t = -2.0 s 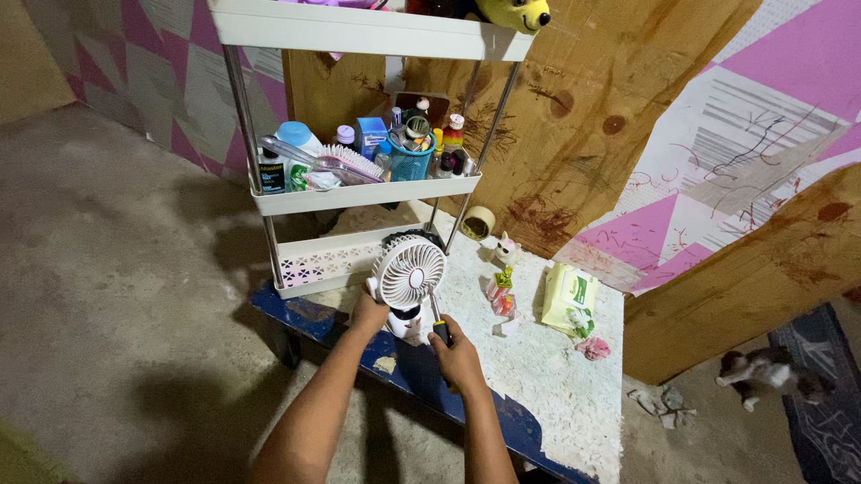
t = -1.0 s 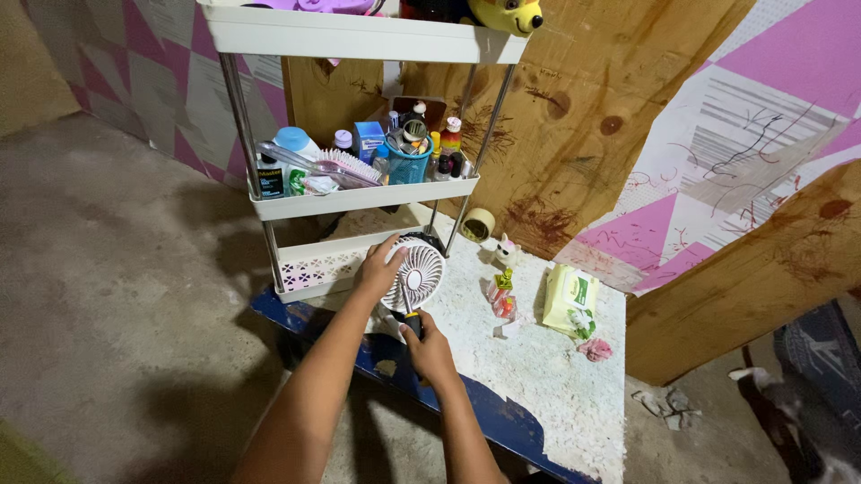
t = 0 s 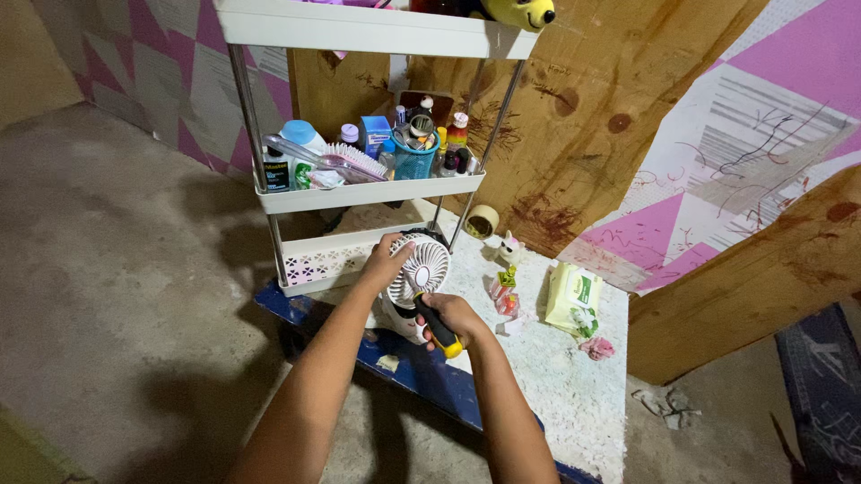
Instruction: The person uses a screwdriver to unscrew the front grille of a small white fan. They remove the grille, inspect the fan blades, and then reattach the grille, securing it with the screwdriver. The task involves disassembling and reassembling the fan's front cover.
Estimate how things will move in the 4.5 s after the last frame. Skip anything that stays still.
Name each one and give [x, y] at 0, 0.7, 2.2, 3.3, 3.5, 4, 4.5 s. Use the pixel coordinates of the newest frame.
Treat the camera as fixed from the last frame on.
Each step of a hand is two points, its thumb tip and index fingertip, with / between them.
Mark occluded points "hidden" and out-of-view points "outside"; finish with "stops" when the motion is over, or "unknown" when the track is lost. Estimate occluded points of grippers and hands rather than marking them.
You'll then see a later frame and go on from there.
small white desk fan: [414, 285] [416, 282] [416, 279] [420, 272] [422, 273] [421, 269] [421, 280]
black and yellow screwdriver: [430, 319] [412, 327] [406, 323] [424, 325] [427, 323] [415, 314] [425, 322]
left hand: [412, 245]/[399, 236] [408, 244]/[395, 237] [408, 244]/[393, 239] [412, 265]/[400, 255] [407, 269]/[400, 261] [399, 265]/[391, 277] [418, 258]/[401, 229]
right hand: [426, 294]/[418, 306] [401, 308]/[404, 315] [396, 315]/[401, 304] [418, 310]/[414, 313] [421, 304]/[418, 310] [412, 297]/[409, 301] [421, 305]/[416, 310]

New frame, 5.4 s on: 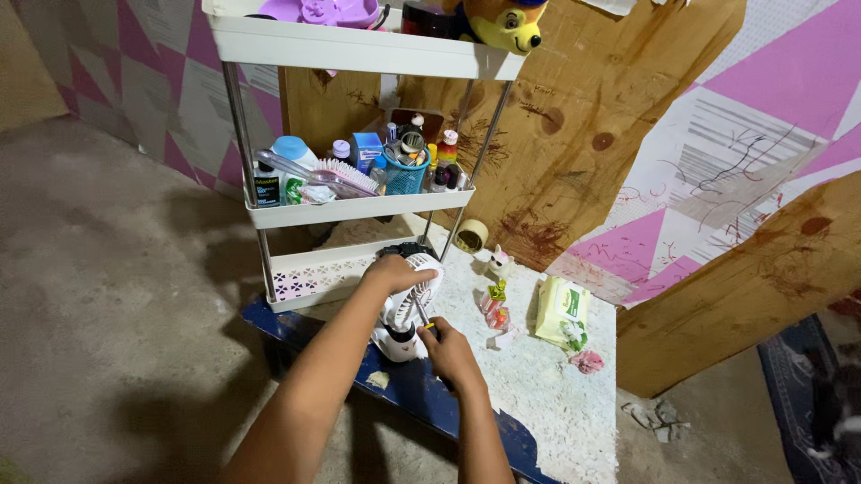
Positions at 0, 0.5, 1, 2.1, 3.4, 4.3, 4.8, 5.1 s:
small white desk fan: [408, 304] [408, 303] [406, 299] [410, 300] [398, 306] stops
black and yellow screwdriver: [435, 335] [416, 337] [409, 337] [425, 332] [416, 334] [405, 342] stops
left hand: [435, 277]/[403, 274] [432, 269]/[414, 258] [427, 266]/[409, 254] [418, 253]/[416, 251] [429, 263]/[424, 260] [417, 263]/[413, 260] [415, 264]/[409, 261] [409, 257]/[409, 258]
right hand: [420, 328]/[427, 333] [409, 328]/[414, 328] [402, 328]/[409, 322] [415, 323]/[420, 316] [407, 329]/[415, 321] [394, 333]/[401, 325] [393, 332]/[402, 335] [391, 329]/[398, 338]

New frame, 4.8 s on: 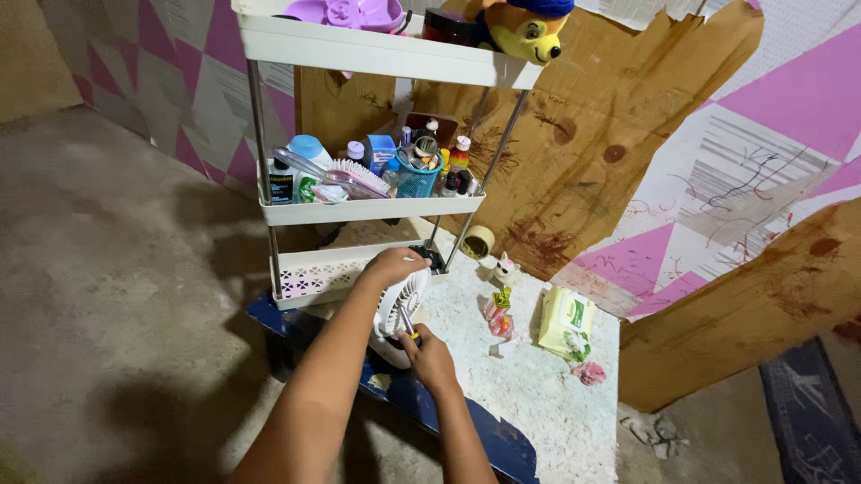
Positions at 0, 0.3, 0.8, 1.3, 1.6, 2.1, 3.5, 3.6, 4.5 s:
black and yellow screwdriver: [417, 340] [411, 342] [435, 350] [449, 340] [448, 338] [450, 334] [440, 322] [439, 322] [431, 319]
left hand: [425, 266]/[418, 263] [419, 259]/[418, 260] [427, 263]/[420, 262] [428, 267]/[422, 265] [433, 274]/[422, 268] [424, 267]/[424, 266] [417, 265]/[422, 266] [415, 264]/[421, 267] [404, 262]/[410, 264]
right hand: [401, 334]/[409, 337] [399, 330]/[405, 339] [425, 362]/[430, 348] [437, 321]/[432, 316] [442, 315]/[432, 320] [434, 313]/[432, 309] [427, 312]/[434, 319] [427, 313]/[433, 318] [416, 312]/[421, 317]

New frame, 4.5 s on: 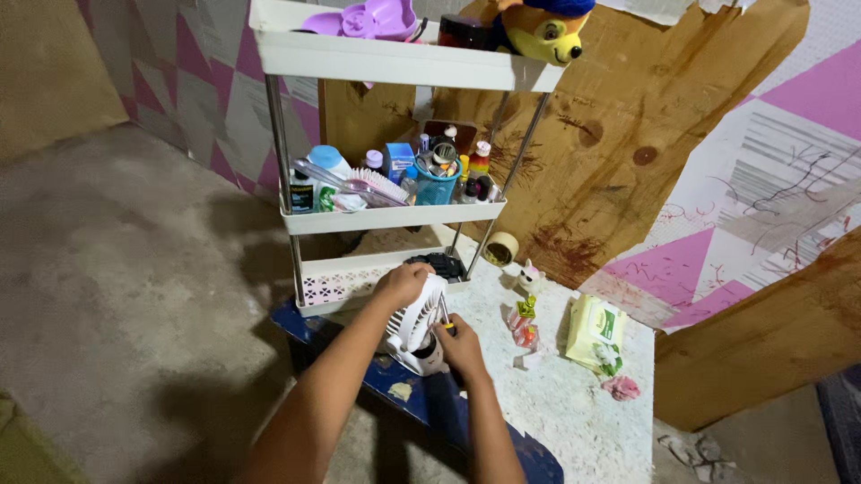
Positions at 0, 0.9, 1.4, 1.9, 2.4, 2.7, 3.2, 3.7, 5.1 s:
small white desk fan: [417, 324] [422, 322] [422, 338] [426, 334] [429, 304] [443, 322] [436, 335] [440, 337] [436, 322]
black and yellow screwdriver: [451, 331] [473, 332] [462, 331] [461, 341] [467, 344] [472, 353] [477, 364] [494, 358] [487, 372]
left hand: [423, 273]/[430, 274] [424, 281]/[408, 273] [419, 342]/[390, 318] [422, 337]/[421, 333] [430, 323]/[397, 306] [443, 339]/[422, 312] [450, 356]/[408, 302] [433, 370]/[456, 307] [449, 364]/[466, 294]
right hand: [435, 324]/[441, 328] [459, 333]/[466, 318] [451, 340]/[455, 333] [450, 351]/[455, 335] [457, 355]/[462, 335] [460, 360]/[467, 342] [466, 372]/[469, 357] [486, 369]/[488, 350] [479, 378]/[487, 367]

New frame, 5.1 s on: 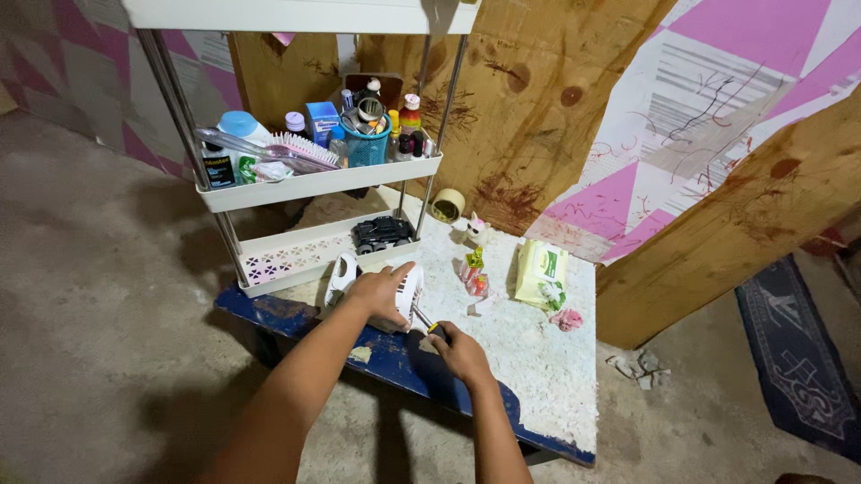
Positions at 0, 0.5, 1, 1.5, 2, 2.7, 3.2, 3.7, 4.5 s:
black and yellow screwdriver: [439, 332] [437, 338] [430, 338] [425, 340] [420, 339] [426, 332] [448, 332] [444, 333] [446, 315]
left hand: [401, 330]/[410, 259] [404, 329]/[408, 260] [405, 327]/[406, 260] [411, 317]/[399, 256] [416, 299]/[395, 257] [415, 292]/[392, 255] [409, 321]/[398, 253] [397, 328]/[412, 260] [404, 326]/[415, 259]
right hand: [431, 339]/[439, 327] [429, 341]/[432, 332] [423, 342]/[423, 333] [420, 340]/[420, 334] [417, 341]/[416, 337] [421, 334]/[421, 330] [441, 341]/[448, 331] [435, 342]/[442, 331] [444, 328]/[445, 317]

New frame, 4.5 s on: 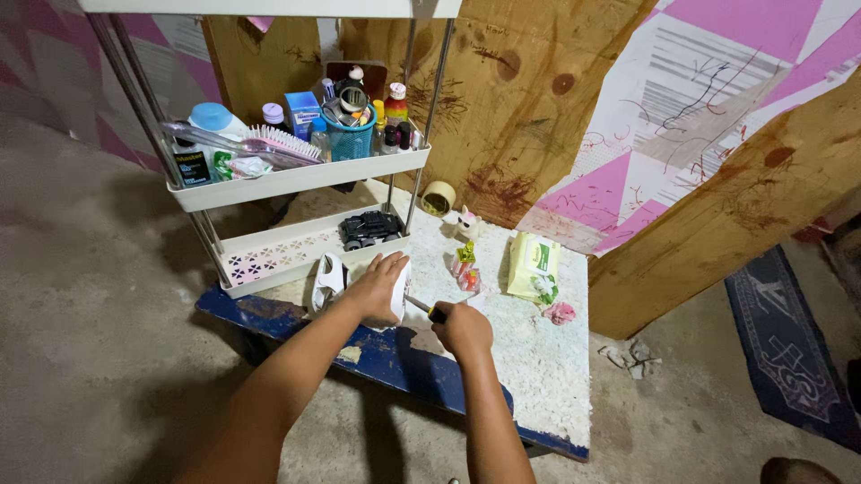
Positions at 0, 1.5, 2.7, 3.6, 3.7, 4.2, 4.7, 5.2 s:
small white desk fan: [369, 288] [367, 284] [370, 287] [368, 295] [367, 300] [369, 307] [371, 310] [366, 316]
black and yellow screwdriver: [437, 315] [420, 331] [456, 334] [435, 387] stops
left hand: [396, 325]/[405, 256] [401, 321]/[399, 252] [407, 305]/[385, 249] [348, 317]/[339, 266] [348, 322]/[339, 267] [350, 269]/[357, 274] [365, 288]/[359, 272] [382, 314]/[372, 285]
right hand: [436, 327]/[437, 316] [414, 335]/[416, 331] [447, 344]/[452, 326] [411, 297]/[423, 279] [390, 290]/[407, 267] [358, 313]/[398, 276] [375, 304]/[403, 284] [395, 302]/[401, 299]

